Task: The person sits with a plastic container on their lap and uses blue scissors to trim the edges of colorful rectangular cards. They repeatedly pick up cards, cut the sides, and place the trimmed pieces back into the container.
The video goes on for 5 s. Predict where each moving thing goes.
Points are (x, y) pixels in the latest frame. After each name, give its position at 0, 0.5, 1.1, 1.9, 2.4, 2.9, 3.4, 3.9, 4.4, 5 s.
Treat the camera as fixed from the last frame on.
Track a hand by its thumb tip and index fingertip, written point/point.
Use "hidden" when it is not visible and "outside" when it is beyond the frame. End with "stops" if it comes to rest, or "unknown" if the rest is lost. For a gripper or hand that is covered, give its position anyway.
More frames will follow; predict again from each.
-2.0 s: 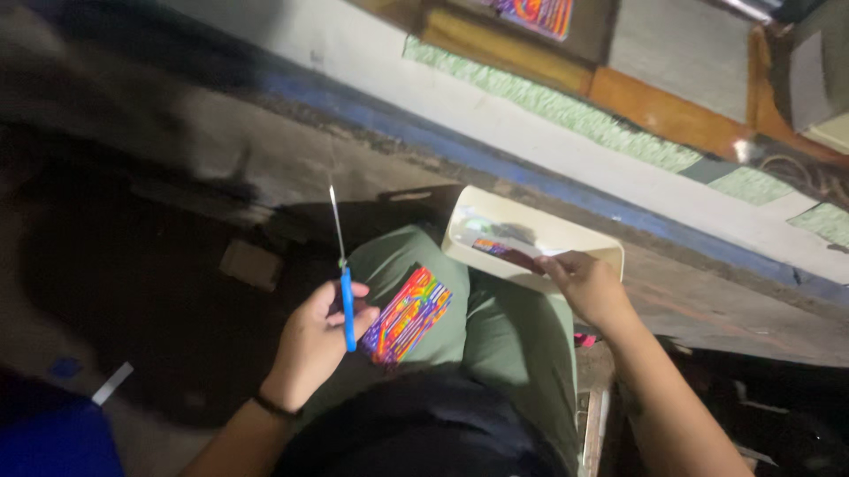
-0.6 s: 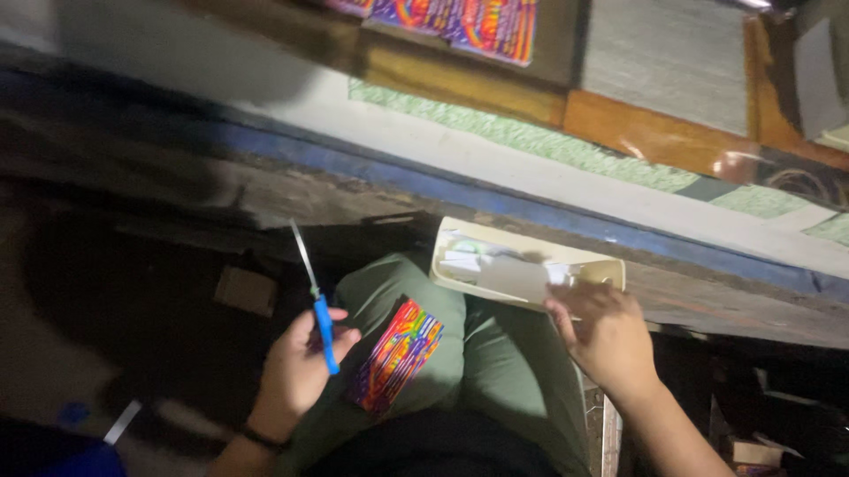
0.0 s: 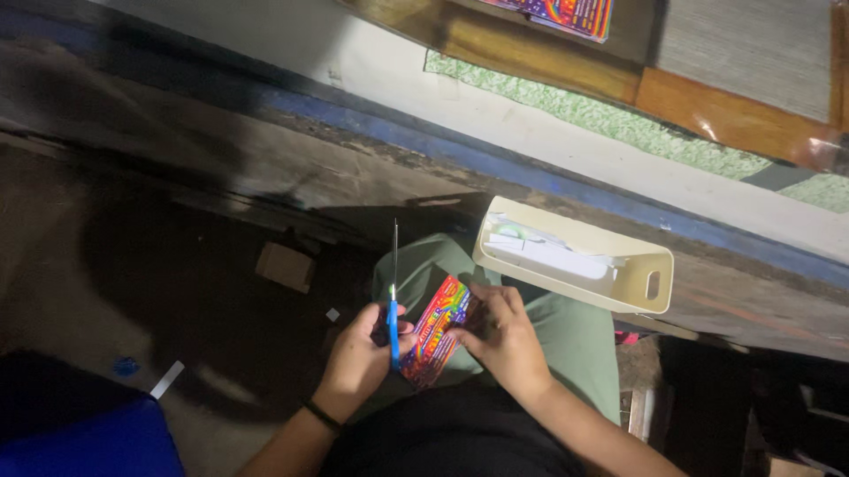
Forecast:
blue-handled scissors: (393, 293) (417, 289) (484, 359) (532, 445) (540, 448) (547, 452) stops
colorful card with white back: (436, 327) (454, 329) (568, 436) outside outside outside outside outside stops
left hand: (412, 337)/(402, 312) (432, 337)/(418, 304) (453, 427)/(452, 379) outside/(445, 453) outside/(452, 454) outside/(463, 461) outside/(467, 458) outside/(468, 461) outside/(462, 469) outside/(460, 468)
right hand: (450, 335)/(472, 288) (488, 314)/(491, 290) (555, 415)/(547, 384) outside/(565, 447) outside/(568, 453) outside/(569, 456) outside/(568, 458) outside/(569, 458) stops

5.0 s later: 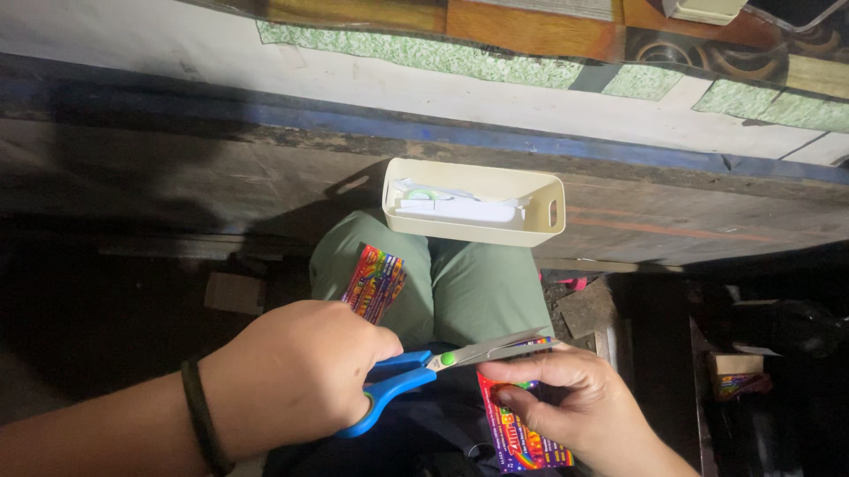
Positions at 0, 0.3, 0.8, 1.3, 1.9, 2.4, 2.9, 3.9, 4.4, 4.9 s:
blue-handled scissors: (446, 359) (447, 360) (448, 363) (429, 275) (430, 242) (425, 238) (437, 247) (285, 240) (280, 252) (364, 258)
colorful card with white back: (524, 405) (525, 406) (527, 410) (518, 347) (533, 314) (538, 316) (538, 320) (456, 207) (469, 211) (469, 211)
colorful card with white back: (373, 284) (373, 284) (373, 284) (373, 284) (373, 284) (373, 284) (373, 284) (373, 284) (327, 289) (336, 283)
left hand: (367, 395)/(368, 389) (367, 396)/(371, 390) (363, 400)/(372, 391) (422, 365)/(399, 329) (460, 308)/(455, 273) (459, 307)/(454, 274) (465, 321)/(459, 283) (333, 282)/(328, 257) (331, 288)/(323, 267) (387, 311)/(373, 282)
right hand: (503, 400)/(488, 372) (505, 403)/(486, 372) (506, 403)/(484, 374) (522, 352)/(514, 301) (555, 330)/(583, 274) (559, 334)/(591, 275) (551, 338)/(600, 279) (446, 237)/(466, 225) (397, 289)/(409, 259) (437, 263)/(431, 263)

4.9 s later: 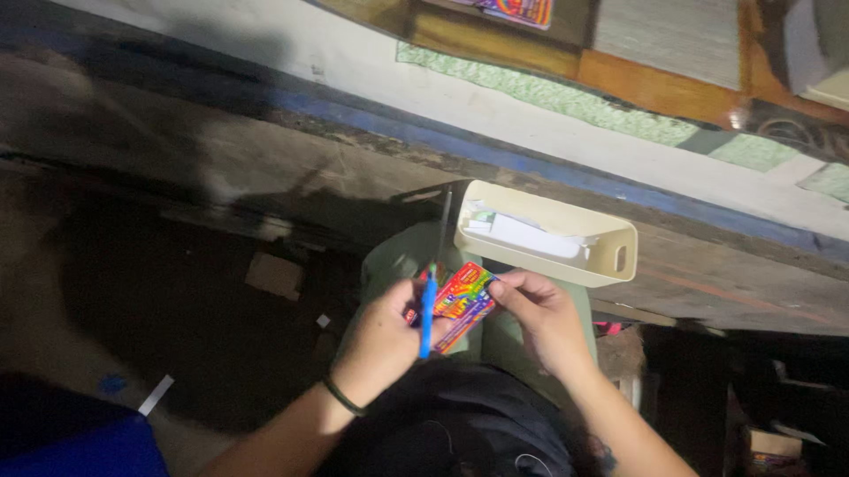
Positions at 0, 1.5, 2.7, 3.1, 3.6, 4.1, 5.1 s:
blue-handled scissors: (432, 272) (548, 399) (549, 406) (550, 407) (548, 409) (548, 411) (551, 417)
colorful card with white back: (455, 306) outside outside outside outside outside outside
left hand: (448, 328)/(437, 297) (452, 429)/(450, 402) (460, 443)/(459, 410) (457, 435)/(458, 414) (461, 431)/(464, 412) (460, 429)/(464, 420) (456, 438)/(462, 432)
right hand: (501, 289)/(495, 287) (594, 450)/(586, 414) (592, 455)/(583, 419) (590, 454)/(580, 418) (590, 459)/(580, 420) (589, 459)/(579, 421) (585, 460)/(568, 426)

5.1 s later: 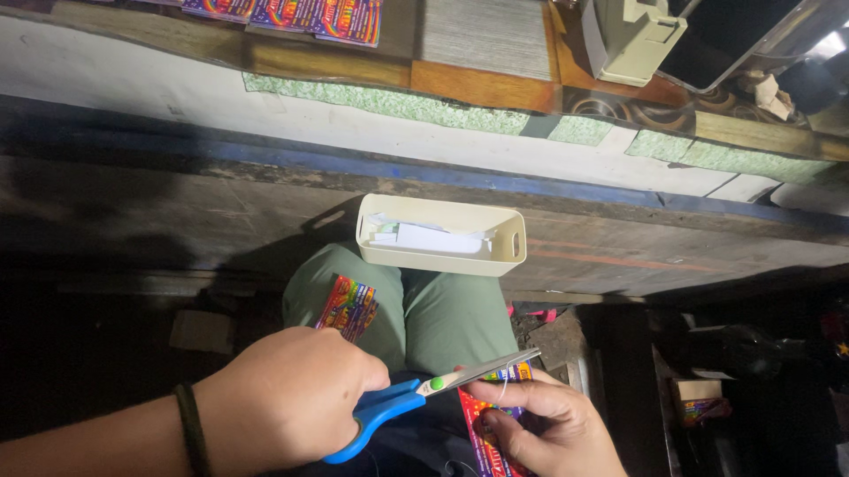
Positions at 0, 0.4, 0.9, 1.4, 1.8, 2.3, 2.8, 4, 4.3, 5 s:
blue-handled scissors: (434, 384) (440, 310) (489, 276) (471, 332) (473, 300) (466, 292) (487, 290) (610, 234) (443, 337) (474, 365)
colorful card with white back: (501, 424) (510, 377) (551, 330) (581, 353) (581, 351) (573, 346) (534, 340) (552, 341) (583, 351) (582, 367)
left hand: (346, 426)/(355, 420) (423, 398)/(413, 352) (491, 345)/(485, 308) (427, 390)/(419, 366) (448, 376)/(428, 352) (456, 370)/(427, 352) (489, 361)/(483, 324) (522, 305)/(522, 273) (362, 397)/(356, 380) (390, 417)/(387, 392)
right hand: (496, 423)/(473, 395) (506, 363)/(549, 288) (508, 349)/(505, 340) (541, 353)/(525, 345) (542, 350)/(526, 343) (535, 349)/(524, 345) (508, 344)/(496, 326) (508, 356)/(500, 345) (542, 354)/(541, 323) (546, 366)/(541, 343)

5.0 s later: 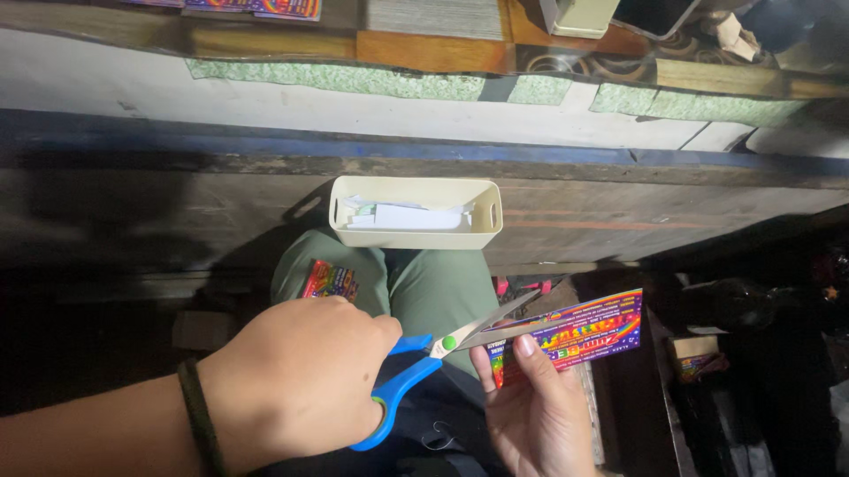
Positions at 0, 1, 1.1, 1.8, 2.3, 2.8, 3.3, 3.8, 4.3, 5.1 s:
blue-handled scissors: (447, 343) (466, 344) (465, 346) (459, 350) (458, 353) (485, 345) (484, 344) (487, 345) (496, 344) (496, 343)
colorful card with white back: (564, 337) (572, 344) (571, 344) (568, 346) (566, 347) (559, 351) (560, 351) (562, 349) (547, 355) (547, 351)
left hand: (361, 403)/(359, 378) (385, 407)/(377, 384) (385, 400)/(379, 382) (373, 386)/(378, 376) (375, 386)/(382, 372) (395, 389)/(394, 373) (399, 385)/(397, 370) (406, 384)/(403, 375) (411, 385)/(420, 369) (418, 379)/(421, 370)
right hand: (527, 339)/(522, 316) (535, 347)/(518, 331) (534, 347)/(517, 333) (532, 350)/(520, 332) (530, 350)/(515, 334) (509, 356)/(500, 335) (509, 355)/(503, 335) (510, 354)/(504, 334) (485, 358)/(483, 340) (485, 357)/(483, 339)

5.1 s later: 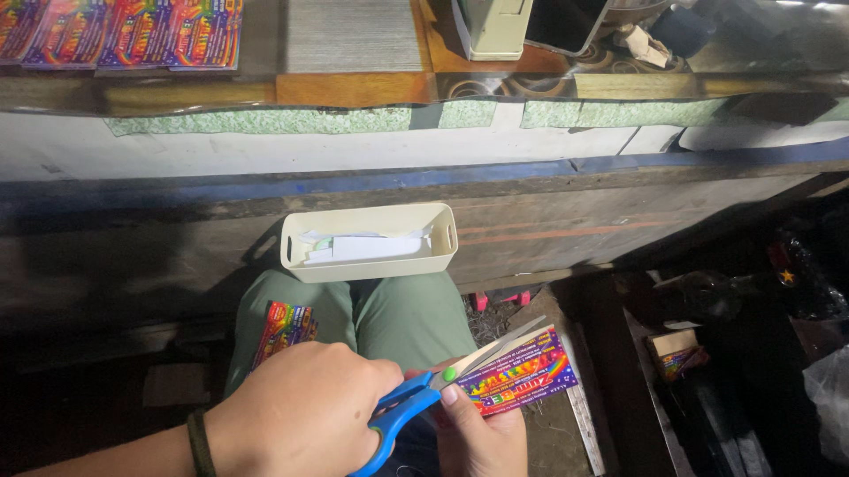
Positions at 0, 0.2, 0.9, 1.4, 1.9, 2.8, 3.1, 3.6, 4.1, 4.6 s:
blue-handled scissors: (448, 375) (448, 377) (452, 384) (451, 383) (449, 374) (318, 300) (313, 320) (285, 330) (189, 365) (261, 351)
colorful card with white back: (508, 375) (509, 376) (506, 388) (506, 389) (502, 387) (357, 298) (375, 293) (348, 258) (363, 265) (345, 265)
left hand: (370, 422)/(375, 411) (366, 422)/(376, 409) (359, 428)/(368, 406) (362, 419)/(371, 406) (366, 416)/(366, 404) (351, 331)/(332, 305) (313, 324)/(302, 303) (298, 324)/(280, 294) (218, 370)/(175, 349) (277, 391)/(257, 374)
right hand: (447, 389)/(445, 370) (446, 390)/(446, 370) (441, 393)/(431, 372) (441, 395)/(434, 375) (445, 392)/(441, 370) (376, 336)/(379, 309) (373, 305)/(381, 278) (379, 284)/(371, 240) (389, 265)/(374, 248) (307, 370)/(306, 322)

